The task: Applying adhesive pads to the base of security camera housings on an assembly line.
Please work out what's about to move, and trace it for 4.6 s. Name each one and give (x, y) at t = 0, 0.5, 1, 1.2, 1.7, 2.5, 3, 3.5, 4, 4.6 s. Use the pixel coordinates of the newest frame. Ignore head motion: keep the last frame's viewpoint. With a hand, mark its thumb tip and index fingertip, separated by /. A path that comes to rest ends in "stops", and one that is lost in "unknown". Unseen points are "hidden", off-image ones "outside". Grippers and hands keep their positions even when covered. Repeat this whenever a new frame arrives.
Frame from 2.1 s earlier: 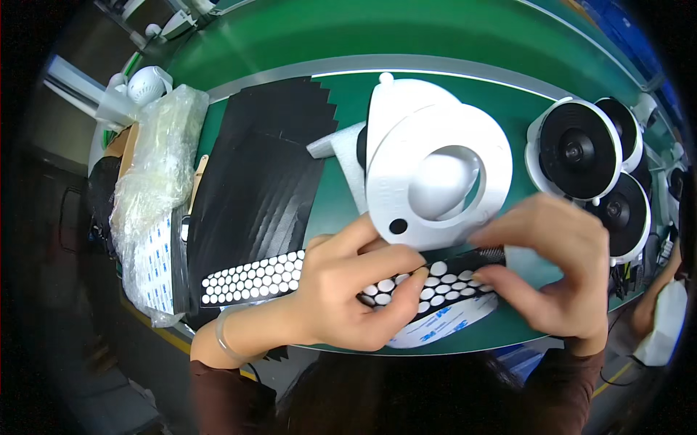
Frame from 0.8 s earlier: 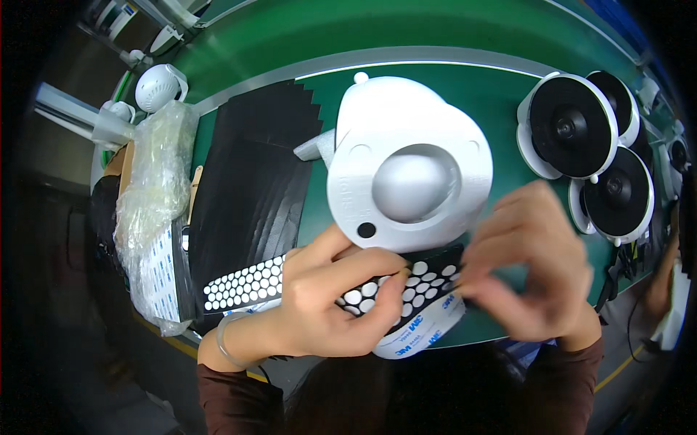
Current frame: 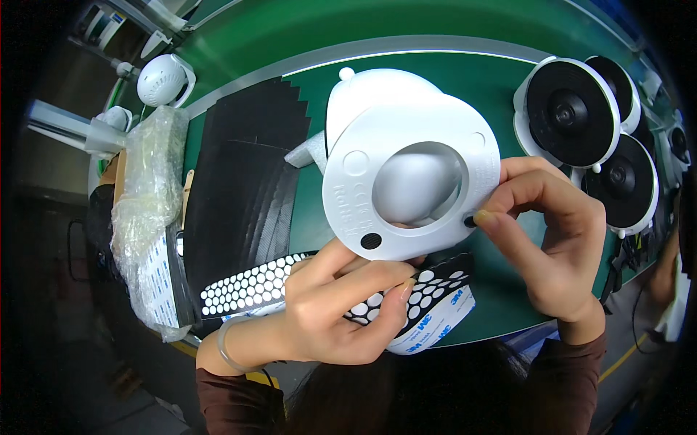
long black adhesive pad strip with white dots: (364, 308) (368, 298) (363, 306) (362, 309) (361, 310) (363, 311) (369, 308) (366, 306) (374, 311) (301, 273)
small black round pad: (470, 221) (467, 211) (496, 234) stops
small black round pad: hidden hidden hidden hidden hidden hidden hidden (432, 272) (524, 187) (495, 172)
left hand: (398, 284)/(408, 273) (402, 274)/(412, 263) (404, 288)/(410, 272) (406, 290)/(418, 271) (408, 292)/(408, 279) (406, 289)/(406, 279) (413, 287)/(411, 277) (411, 285)/(409, 275) (412, 287)/(413, 280) (414, 295)/(422, 286)
right hand: (486, 227)/(492, 214) (484, 218)/(489, 206) (464, 286)/(466, 265) (453, 282)/(452, 267) (450, 288)/(449, 278) (467, 308)/(450, 273) (460, 292)/(454, 273) (462, 286)/(454, 274) (540, 176)/(535, 174) (509, 164)/(509, 161)

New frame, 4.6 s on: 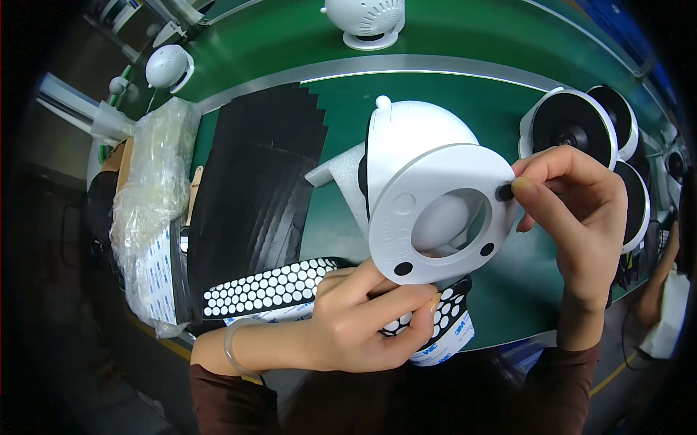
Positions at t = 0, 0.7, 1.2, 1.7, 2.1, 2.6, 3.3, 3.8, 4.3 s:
white round housing with black face and ring base: (433, 190) (436, 194) (436, 194) (443, 193) (436, 193) (439, 194) (456, 193) (423, 200) (418, 200)
long black adhesive pad strip with white dots: (316, 277) (311, 280) (311, 279) (313, 280) (379, 322) (381, 324) (317, 285) stops
small black round pad: (504, 192) (507, 192) (504, 192) (498, 186) (493, 182) (493, 182) (493, 182) (493, 182) (504, 152)
small black round pad: hidden hidden hidden hidden hidden (445, 296) (438, 245) (427, 193) (434, 196)
right hand: (519, 187)/(518, 184) (520, 186)/(518, 184) (517, 187)/(516, 184) (508, 191)/(513, 155) (475, 298)/(483, 284) (467, 302)/(468, 285) (547, 260)/(552, 256) (456, 188)/(453, 182) (455, 189)/(457, 179)

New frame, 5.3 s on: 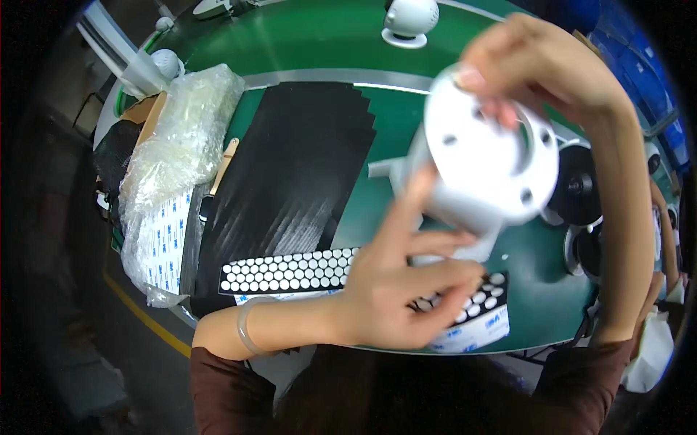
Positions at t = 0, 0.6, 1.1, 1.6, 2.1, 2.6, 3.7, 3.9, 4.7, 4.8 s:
white round housing with black face and ring base: (481, 150) (333, 8) (379, 27) (611, 107) stops
white round housing with black face and ring base: (411, 20) (411, 20) (411, 20) (473, 24) (494, 162) (478, 185) stops
long black adhesive pad strip with white dots: (343, 270) (340, 270) (342, 270) (345, 270) (349, 267) (336, 273) (436, 302) (435, 305) (427, 331) (430, 342)
left hand: (454, 276)/(470, 266) (457, 283)/(463, 273) (457, 286)/(462, 277) (458, 290)/(463, 278) (449, 293)/(454, 286) (457, 295)/(445, 290) (386, 329)/(402, 296) (389, 340)/(401, 298) (372, 337)/(374, 317) (386, 340)/(388, 325)
right hand: (465, 88)/(470, 99) (377, 46)/(374, 40) (410, 76)/(400, 70) (466, 45)/(497, 8) (512, 113)/(495, 109) (582, 187)/(557, 168) (462, 321)/(466, 295) (460, 327)/(465, 295) (456, 332)/(459, 309) (466, 340)/(469, 317)

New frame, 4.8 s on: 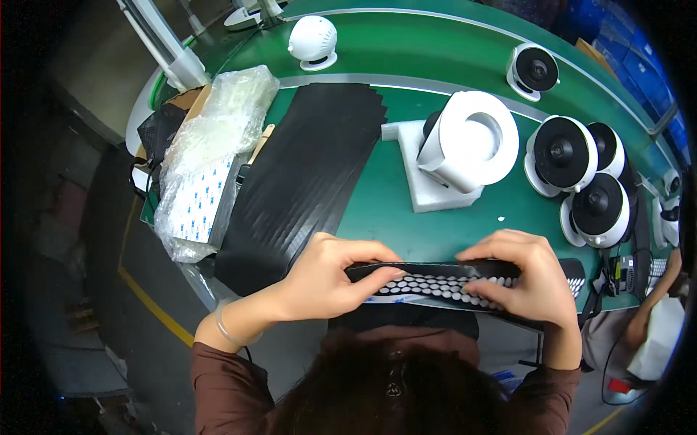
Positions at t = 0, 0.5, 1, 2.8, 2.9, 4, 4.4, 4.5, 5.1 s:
white round housing with black face and ring base: (313, 41) (313, 41) (313, 41) (424, 49) (427, 51) (461, 45) stops
long black adhesive pad strip with white dots: (436, 282) (483, 282) (486, 291) (470, 266) (472, 267) (465, 237) (459, 237) (459, 237) (448, 212)
small black round pad: hidden hidden hidden hidden hidden hidden (424, 215) (423, 215) (447, 184)
left hand: (395, 276)/(397, 262) (411, 264)/(419, 253) (393, 223)/(402, 216) (423, 252)/(432, 247) (420, 252)/(430, 247) (404, 222)/(413, 217) (409, 228)/(411, 218) (411, 227)/(410, 216) (403, 205)/(412, 178)
right hand: (470, 285)/(470, 260) (540, 298)/(541, 271) (570, 288)/(570, 282) (414, 58)/(434, 17) (418, 59)/(437, 19) (441, 226)/(439, 205) (437, 230)/(436, 203) (437, 231)/(436, 204) (446, 229)/(454, 221)

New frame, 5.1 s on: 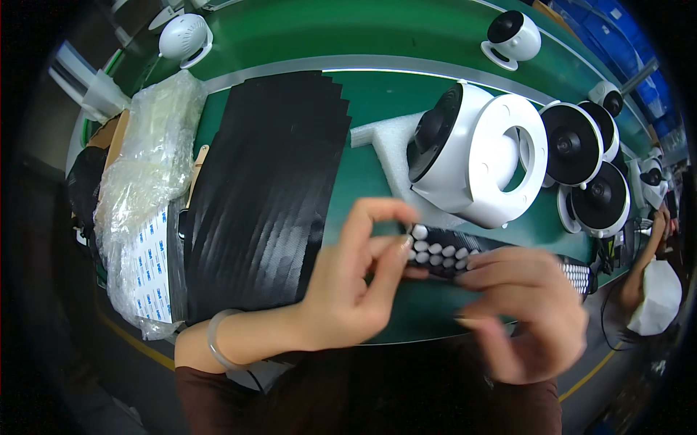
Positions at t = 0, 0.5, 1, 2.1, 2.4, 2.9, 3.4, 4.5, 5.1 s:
long black adhesive pad strip with white dots: (468, 256) (508, 258) (502, 252) (441, 270) (438, 272) (445, 268) (438, 269) (442, 265) (501, 259)
small black round pad: (463, 218) (486, 181) stops
left hand: (408, 251)/(414, 211) (414, 249)/(457, 189) (413, 251)/(454, 197) (419, 272)/(424, 258) (418, 272)/(420, 260) (417, 263)/(415, 255) (420, 269)/(417, 261) (418, 264)/(412, 257) (400, 259)/(432, 212)
right hand: (480, 298)/(491, 287) (503, 179)/(502, 177) (492, 181)/(496, 178) (469, 279)/(474, 259) (470, 281)/(471, 262) (464, 288)/(471, 270) (463, 274)/(468, 256) (463, 285)/(473, 277) (524, 206)/(524, 200)

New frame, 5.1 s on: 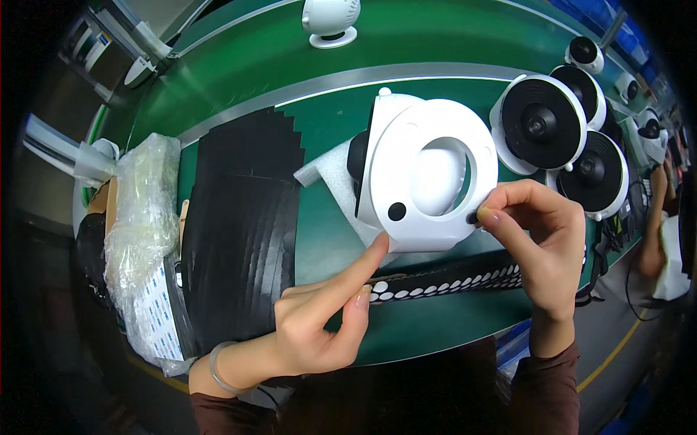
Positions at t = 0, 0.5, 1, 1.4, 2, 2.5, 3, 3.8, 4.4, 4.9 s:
white round housing with black face and ring base: (425, 171) (426, 173) (419, 170) (421, 170) (421, 170) (421, 170) (421, 173) (411, 169) (423, 176) (423, 176)
long black adhesive pad strip with white dots: (463, 277) (461, 278) (457, 280) (394, 293) (436, 295) (439, 302) (455, 285) (460, 278) (469, 295) (437, 299)
small black round pad: hidden hidden hidden hidden hidden (394, 291) (404, 246) (420, 144) (435, 144) (435, 144)
left hand: (355, 290)/(375, 242) (356, 292)/(376, 247) (360, 290)/(372, 258) (367, 293)/(377, 276) (379, 298)/(380, 286) (378, 297)/(376, 291) (365, 279)/(368, 229) (363, 279)/(378, 226) (375, 293)/(380, 283) (380, 296)/(379, 285)
right hand: (484, 214)/(485, 206) (484, 216)/(485, 208) (512, 185)/(529, 144) (428, 297)/(425, 278) (422, 294)/(422, 280) (420, 297)/(422, 283) (490, 186)/(492, 175) (448, 137)/(447, 129) (495, 227)/(505, 171) (426, 301)/(421, 285)

